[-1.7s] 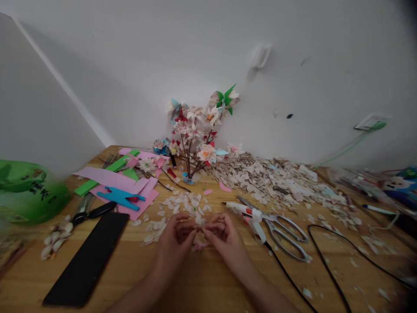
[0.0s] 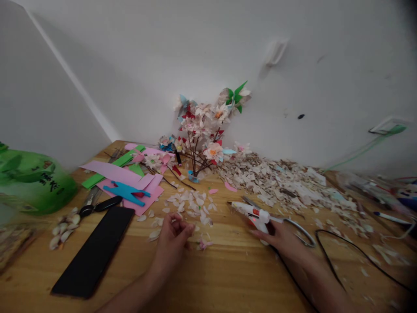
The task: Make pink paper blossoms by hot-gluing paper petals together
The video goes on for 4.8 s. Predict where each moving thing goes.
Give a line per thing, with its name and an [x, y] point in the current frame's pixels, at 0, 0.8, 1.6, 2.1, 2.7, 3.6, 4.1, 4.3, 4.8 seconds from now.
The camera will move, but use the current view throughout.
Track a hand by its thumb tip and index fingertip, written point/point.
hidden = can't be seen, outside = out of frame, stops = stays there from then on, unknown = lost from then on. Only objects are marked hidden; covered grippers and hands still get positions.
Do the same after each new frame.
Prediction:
white hot glue gun: hidden [237, 234] [237, 235] [237, 235] [241, 228] [251, 209] stops
small pink paper blossom: [205, 245] [205, 245] [205, 245] [205, 245] [205, 245] [205, 245] [207, 244] [216, 238] [224, 232]

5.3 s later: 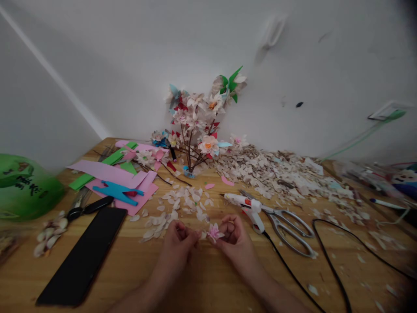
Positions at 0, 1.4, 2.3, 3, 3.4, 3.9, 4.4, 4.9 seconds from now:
small pink paper blossom: [214, 233] [215, 231] [210, 234] [213, 228] [214, 229] [213, 231] [202, 248] [199, 242]
left hand: [202, 227]/[184, 230] [193, 222]/[191, 227] [200, 246]/[193, 225] [193, 249]/[191, 228] [190, 250]/[191, 229] [193, 251]/[191, 229] [163, 201]/[157, 198] [165, 197]/[158, 201]
right hand: [209, 237]/[224, 224] [210, 236]/[226, 224] [212, 237]/[227, 227] [218, 231]/[232, 226] [220, 234]/[232, 230] [218, 235]/[231, 225] [211, 251]/[211, 234] [215, 265]/[207, 227]

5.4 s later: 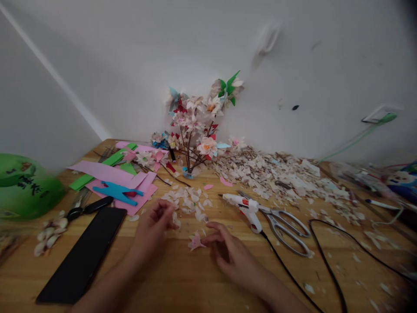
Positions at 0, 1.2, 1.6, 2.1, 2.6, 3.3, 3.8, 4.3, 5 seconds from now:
left hand: [178, 212]/[173, 210] [194, 240]/[194, 216] [181, 222]/[176, 207] [180, 225]/[176, 208] [190, 224]/[187, 208] [192, 213]/[186, 208] [197, 222]/[183, 209] [197, 225]/[183, 210] [190, 220]/[179, 209]
right hand: [221, 256]/[206, 225] [221, 225]/[215, 214] [210, 208]/[199, 199] [211, 224]/[203, 210] [202, 228]/[207, 209] [207, 218]/[210, 208] [201, 221]/[208, 208] [199, 221]/[207, 210] [291, 200]/[294, 197]

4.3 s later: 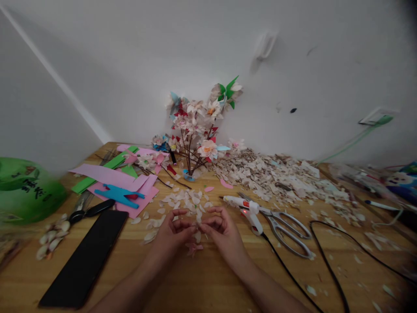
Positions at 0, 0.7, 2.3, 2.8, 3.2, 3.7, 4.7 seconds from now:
white hot glue gun: [246, 204] [246, 204] [241, 236] [242, 237] [242, 236] [243, 236] [251, 213]
left hand: [198, 227]/[185, 213] [191, 222]/[180, 211] stops
right hand: [201, 223]/[209, 212] [292, 202]/[294, 199] [228, 244]/[231, 240] [227, 244]/[229, 246] [227, 240]/[229, 244] [230, 242]/[229, 243] [240, 218]/[236, 213]

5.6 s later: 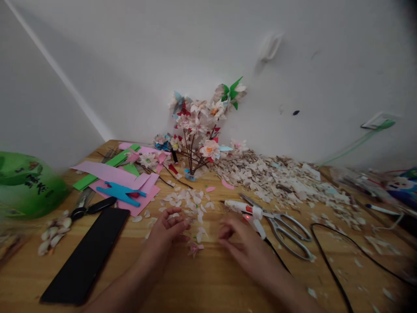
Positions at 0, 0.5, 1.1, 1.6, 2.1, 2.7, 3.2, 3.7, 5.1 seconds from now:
small pink paper blossom: [195, 248] [196, 252] [213, 231] [209, 236] [208, 236] [213, 231] [211, 226] [213, 219] [217, 218]
pale paper petal: [193, 222] [193, 222] [200, 233] [200, 236] [201, 235] [204, 233] hidden hidden hidden
left hand: [191, 220]/[179, 210] [190, 220]/[179, 210] [197, 231]/[186, 219] [200, 235]/[190, 223] [201, 235]/[190, 224] [195, 228]/[190, 220] [197, 239]/[191, 214] [197, 248]/[196, 218] [192, 259]/[195, 212]
right hand: [225, 239]/[218, 226] [201, 253]/[196, 240] [213, 235]/[222, 218] [213, 239]/[221, 224] [214, 240]/[219, 226] [215, 237]/[223, 223] [214, 232]/[225, 222] [213, 224]/[227, 219] [218, 224]/[233, 223]

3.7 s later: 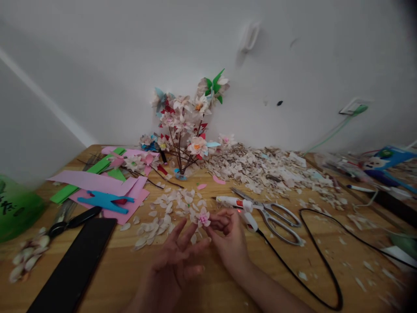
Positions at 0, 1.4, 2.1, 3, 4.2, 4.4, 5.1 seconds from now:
small pink paper blossom: [203, 218] [206, 217] [206, 220] [195, 257] [192, 268] stops
left hand: [186, 252]/[186, 219] [180, 266]/[183, 215] [200, 275]/[176, 212] [141, 209]/[115, 185] [179, 230]/[182, 209] [180, 237]/[185, 213] [180, 230]/[179, 223]
right hand: [204, 224]/[217, 217] [208, 223]/[223, 220] [207, 225]/[220, 220] [204, 257]/[198, 246] [207, 224]/[208, 221] [202, 224]/[202, 217] [195, 229]/[195, 211]

